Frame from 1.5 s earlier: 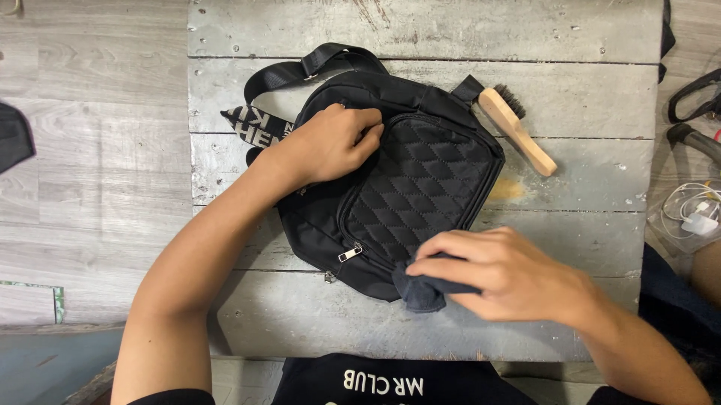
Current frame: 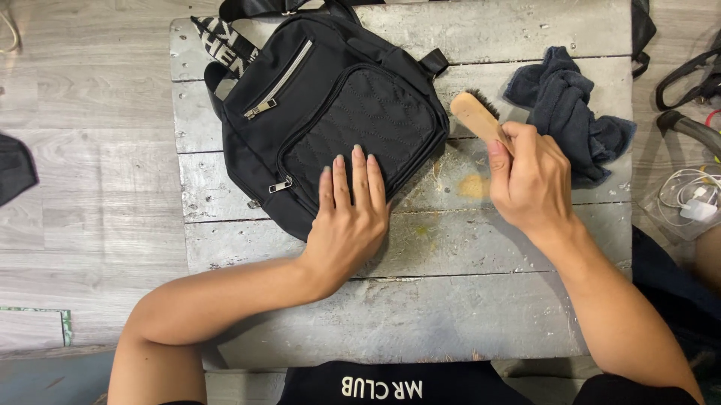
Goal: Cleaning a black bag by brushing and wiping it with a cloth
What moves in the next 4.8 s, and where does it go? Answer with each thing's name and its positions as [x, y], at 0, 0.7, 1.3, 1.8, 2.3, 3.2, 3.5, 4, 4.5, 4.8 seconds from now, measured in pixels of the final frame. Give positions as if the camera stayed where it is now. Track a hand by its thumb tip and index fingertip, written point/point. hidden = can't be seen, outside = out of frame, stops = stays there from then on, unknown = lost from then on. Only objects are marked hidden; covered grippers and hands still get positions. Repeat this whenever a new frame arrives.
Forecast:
black backpack: [330, 126] [365, 113] [361, 106] [357, 101] [372, 99] [392, 108] stops
wooden brush: [489, 128] [512, 136] [487, 167] [419, 215] [432, 212] [430, 197] [486, 150] [430, 189] [415, 190] [405, 191]
left hand: [382, 201]/[371, 159] [406, 194]/[404, 169] [379, 221]/[399, 159] [384, 189]/[408, 156] [382, 173]/[394, 138] [367, 163]/[386, 145] [362, 161]/[381, 142] [368, 164]/[391, 150] stops
right hand: [496, 140]/[506, 136] [461, 166]/[489, 170] [452, 173]/[479, 154] [422, 191]/[432, 203] [413, 222]/[442, 198] [435, 197]/[447, 194] [486, 131]/[515, 150] [442, 196]/[452, 167] [453, 181]/[439, 175] [429, 186]/[428, 180]

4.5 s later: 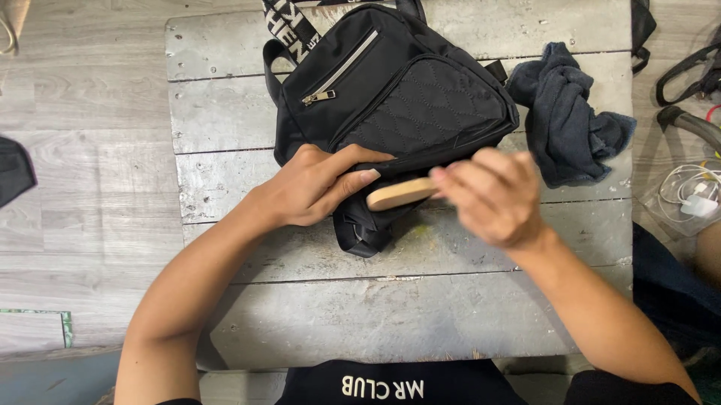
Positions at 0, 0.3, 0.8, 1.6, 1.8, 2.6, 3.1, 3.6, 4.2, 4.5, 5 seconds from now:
black backpack: [391, 110] [389, 112] [388, 113] [375, 113] [364, 102] [365, 100] [368, 107] [369, 110] [344, 96] [339, 105] [348, 115]
wooden brush: [415, 191] [406, 194] [439, 169] [492, 138] [502, 143] [442, 195] [465, 177] [430, 196] [543, 141] [495, 155] [445, 199]
left hand: [369, 171]/[393, 157] [368, 168]/[392, 154] [360, 172]/[380, 154] [338, 162]/[362, 150] [341, 176]/[357, 154] [381, 178]/[375, 152] [387, 180]/[375, 155] [378, 186]/[381, 167] [347, 171]/[338, 158] [439, 188]/[424, 135] [408, 192]/[399, 156]
right hand: [453, 181]/[439, 176] [429, 187]/[428, 180] [468, 157]/[467, 149] [509, 122]/[516, 120] [521, 135]/[523, 118] [472, 175]/[467, 173] [485, 169]/[501, 155] [449, 193]/[453, 184] [567, 146]/[572, 124] [514, 164]/[520, 143] [467, 187]/[466, 175]

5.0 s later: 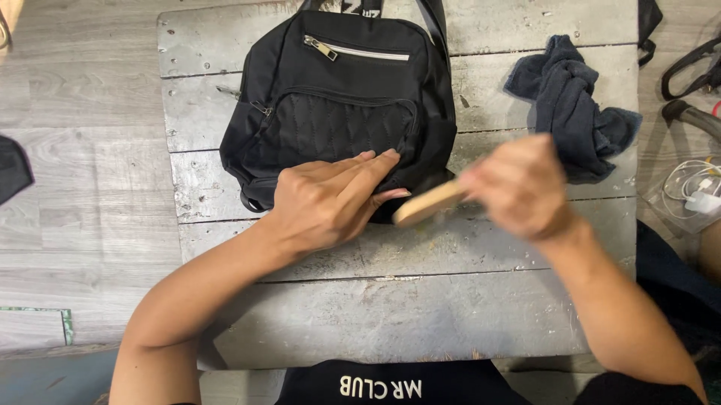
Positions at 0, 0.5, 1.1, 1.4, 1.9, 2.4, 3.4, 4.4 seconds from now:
black backpack: [340, 113] [345, 114] [302, 106] [313, 99] [352, 98] [349, 99] [331, 108] [346, 158]
dark blue cloth: [569, 108] [569, 108] [569, 108] [569, 108] [569, 108] [569, 108] [569, 108] [425, 204]
wooden brush: [442, 198] [473, 169] [486, 137] [475, 151] [422, 203] [462, 139] [474, 81] [474, 81]
left hand: [402, 192]/[393, 155] [401, 190]/[394, 159] [398, 187]/[377, 141] [393, 182]/[375, 154] [392, 184]/[393, 166] [391, 183]/[389, 166] [351, 172]/[329, 174] [400, 180]/[386, 199]
right hand: [465, 186]/[463, 174] [489, 158]/[498, 146] [501, 154]/[507, 135] [488, 169]/[494, 144] [430, 217]/[430, 187] [468, 164]/[472, 130] [490, 137]/[511, 108] [399, 248]/[381, 236]

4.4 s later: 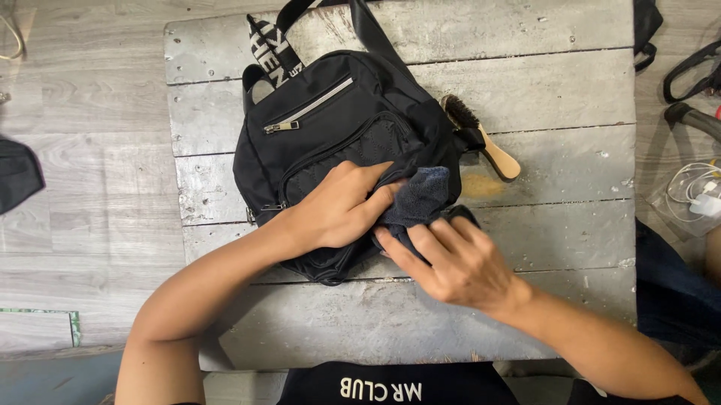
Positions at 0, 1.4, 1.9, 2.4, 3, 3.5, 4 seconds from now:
black backpack: [347, 161] [348, 150] [350, 153] [350, 152] [352, 151] [349, 154] [324, 171]
dark blue cloth: [419, 202] [434, 170] [431, 171] [428, 176] [386, 251] [381, 259] [556, 116]
left hand: [399, 182]/[386, 201] [385, 193]/[370, 208] [389, 182]/[375, 206] [393, 177]/[370, 210] [392, 181]/[368, 212] [392, 188]/[367, 213] [381, 234]/[382, 211]
right hand: [398, 248]/[381, 236] [415, 207]/[416, 190] [407, 215]/[409, 196] [400, 237]/[399, 209] [381, 296]/[365, 279] [378, 297]/[369, 279] [578, 97]/[588, 89]

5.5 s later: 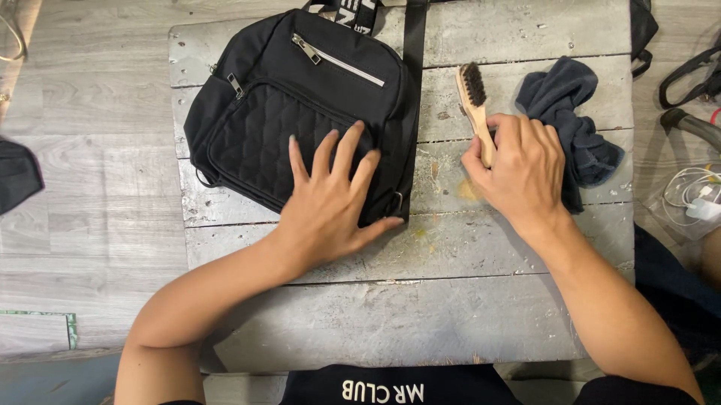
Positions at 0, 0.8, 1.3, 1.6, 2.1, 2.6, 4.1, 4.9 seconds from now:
black backpack: [299, 113] [303, 96] [225, 86] [349, 145] [379, 170] [379, 166] [382, 191] [387, 201]
wooden brush: [478, 113] [482, 110] [486, 105] [542, 80] [533, 95] [529, 93] [428, 149] [347, 249]
left hand: [401, 223]/[375, 152] [356, 177]/[365, 135] [70, 130]/[97, 90] [234, 137]/[244, 119] [390, 228]/[403, 178] [175, 78]/[174, 66] [349, 99]/[326, 113] [363, 101]/[325, 122]
right hand: [480, 140]/[493, 129] [490, 133]/[498, 124] [500, 131]/[500, 100] [547, 127]/[552, 86] [526, 128]/[546, 97] [539, 130]/[517, 119] [442, 163]/[444, 128] [368, 254]/[344, 233]

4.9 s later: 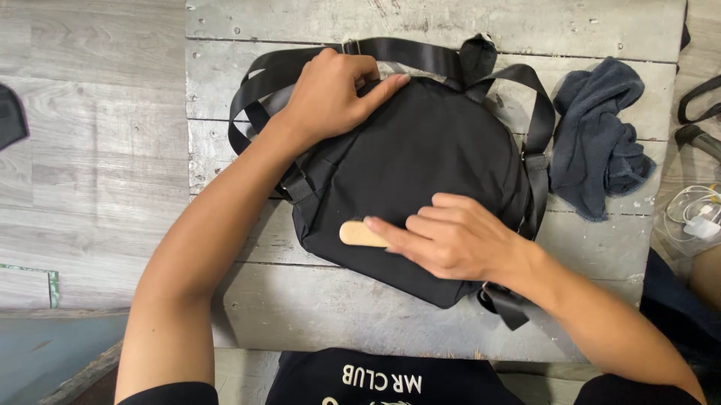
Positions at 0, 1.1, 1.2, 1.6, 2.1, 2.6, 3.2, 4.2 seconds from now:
wooden brush: [377, 236] [360, 223] [352, 259] [369, 217] [419, 113] [382, 163] [417, 146] [365, 231]
right hand: [392, 242]/[371, 218] [382, 230]/[362, 215] [379, 260]/[348, 249] [398, 203]/[360, 206] [437, 127]/[422, 97] [400, 177]/[379, 158] [430, 162]/[438, 170] [391, 230]/[356, 225]

